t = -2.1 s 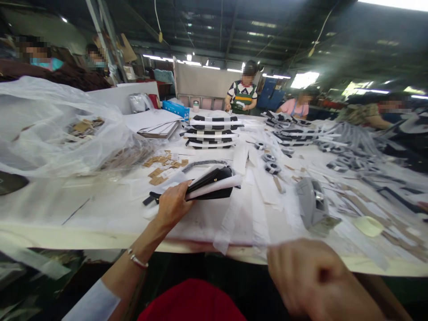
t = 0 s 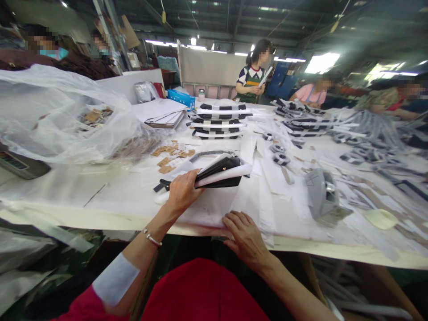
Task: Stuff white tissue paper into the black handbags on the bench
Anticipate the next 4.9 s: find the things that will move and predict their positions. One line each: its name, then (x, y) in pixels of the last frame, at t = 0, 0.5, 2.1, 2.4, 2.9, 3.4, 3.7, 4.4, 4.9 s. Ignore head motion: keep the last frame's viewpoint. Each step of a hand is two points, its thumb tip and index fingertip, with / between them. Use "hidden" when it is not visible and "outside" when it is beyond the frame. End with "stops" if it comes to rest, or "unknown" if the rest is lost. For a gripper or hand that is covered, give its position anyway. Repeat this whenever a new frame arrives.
black handbag with white padding: (210, 172) (211, 173) (207, 185) (212, 186) (213, 188) (212, 188) (212, 189) (211, 184) (214, 186)
white tissue paper strip: (233, 207) (233, 206) hidden hidden (235, 167) (235, 174) (233, 177) (226, 192) (225, 192)
left hand: (199, 184)/(199, 171) (199, 185)/(198, 171) (200, 195)/(207, 184) (209, 196)/(215, 188) (215, 204)/(220, 196) (215, 201)/(219, 194) (214, 201)/(218, 195) (216, 200)/(220, 189) (217, 202)/(226, 193)
right hand: (228, 235)/(223, 222) (236, 222)/(234, 224) unknown

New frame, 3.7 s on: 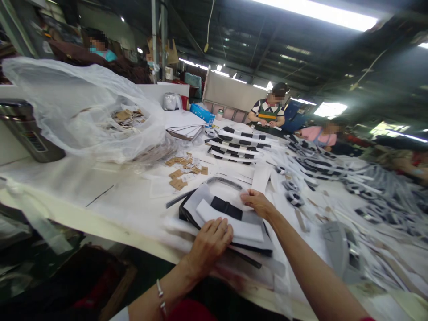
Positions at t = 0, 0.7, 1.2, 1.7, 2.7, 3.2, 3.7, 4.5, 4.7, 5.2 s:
white tissue paper strip: (247, 209) (242, 227) (239, 226) (242, 224) (241, 218) (241, 216) (240, 218) (240, 223) stops
left hand: (227, 235)/(231, 227) (227, 233)/(234, 221) (228, 235)/(240, 227) (224, 233)/(243, 227) unknown
right hand: (240, 196)/(245, 196) (248, 245)/(239, 241) (251, 299)/(238, 292) (233, 276)/(231, 279) (402, 296)/(405, 292) (415, 292)/(412, 292) (298, 240)/(295, 238) (245, 243)/(240, 242) (253, 271)/(243, 264) (246, 279)/(238, 279)

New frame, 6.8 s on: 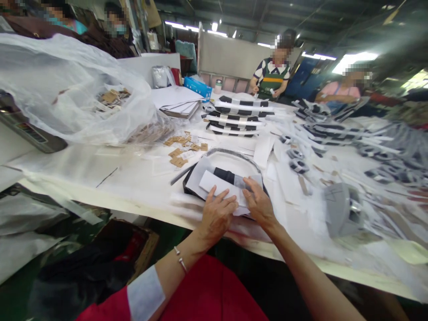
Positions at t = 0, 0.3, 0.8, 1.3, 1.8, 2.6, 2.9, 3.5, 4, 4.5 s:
black handbag with white padding: (223, 185) (224, 185) (226, 185) (226, 184) (224, 183) (225, 184) (223, 183) (226, 185) (233, 191) (227, 186)
left hand: (231, 206)/(240, 206) (232, 206)/(240, 205) (234, 202)/(239, 203) (236, 206)/(238, 205) (238, 207)/(237, 207) (232, 200)/(234, 202) (237, 211)/(242, 202) (237, 206)/(237, 204) (237, 213)/(238, 206) (237, 209)/(243, 204)
right hand: (247, 190)/(243, 181) (251, 207)/(240, 200) (251, 216)/(239, 216) (247, 207)/(241, 207) (241, 196)/(241, 201) (239, 196)/(242, 200) (239, 196)/(241, 200) (239, 190)/(242, 195) (280, 187)/(278, 188) (392, 228)/(382, 233)

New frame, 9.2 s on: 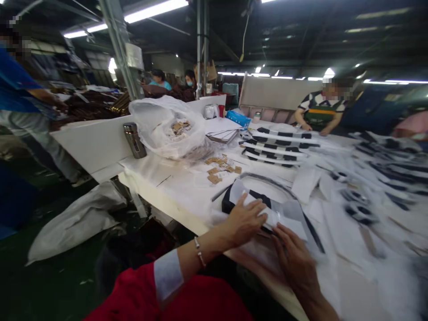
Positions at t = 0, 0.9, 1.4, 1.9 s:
left hand: (259, 223)/(263, 215) (236, 201)/(237, 202) (235, 201)/(234, 204) (241, 197)/(237, 192)
right hand: (274, 238)/(273, 227) (247, 220)/(245, 205) (243, 217)/(242, 205) (241, 220)/(239, 205)

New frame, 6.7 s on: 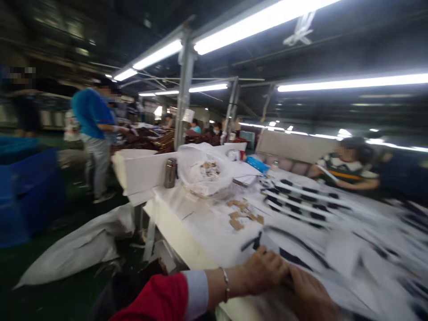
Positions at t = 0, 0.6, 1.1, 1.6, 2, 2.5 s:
black handbag with white padding: (298, 263) (298, 268) (293, 266) (292, 260) (285, 252) (285, 252)
white tissue paper strip: hidden (315, 275) (305, 274) (296, 269) (291, 259) (291, 257)
left hand: (279, 273)/(279, 267) (265, 272)/(276, 269) (258, 264)/(263, 253) (256, 260)/(258, 245) (255, 257)/(255, 243) (254, 256)/(253, 241)

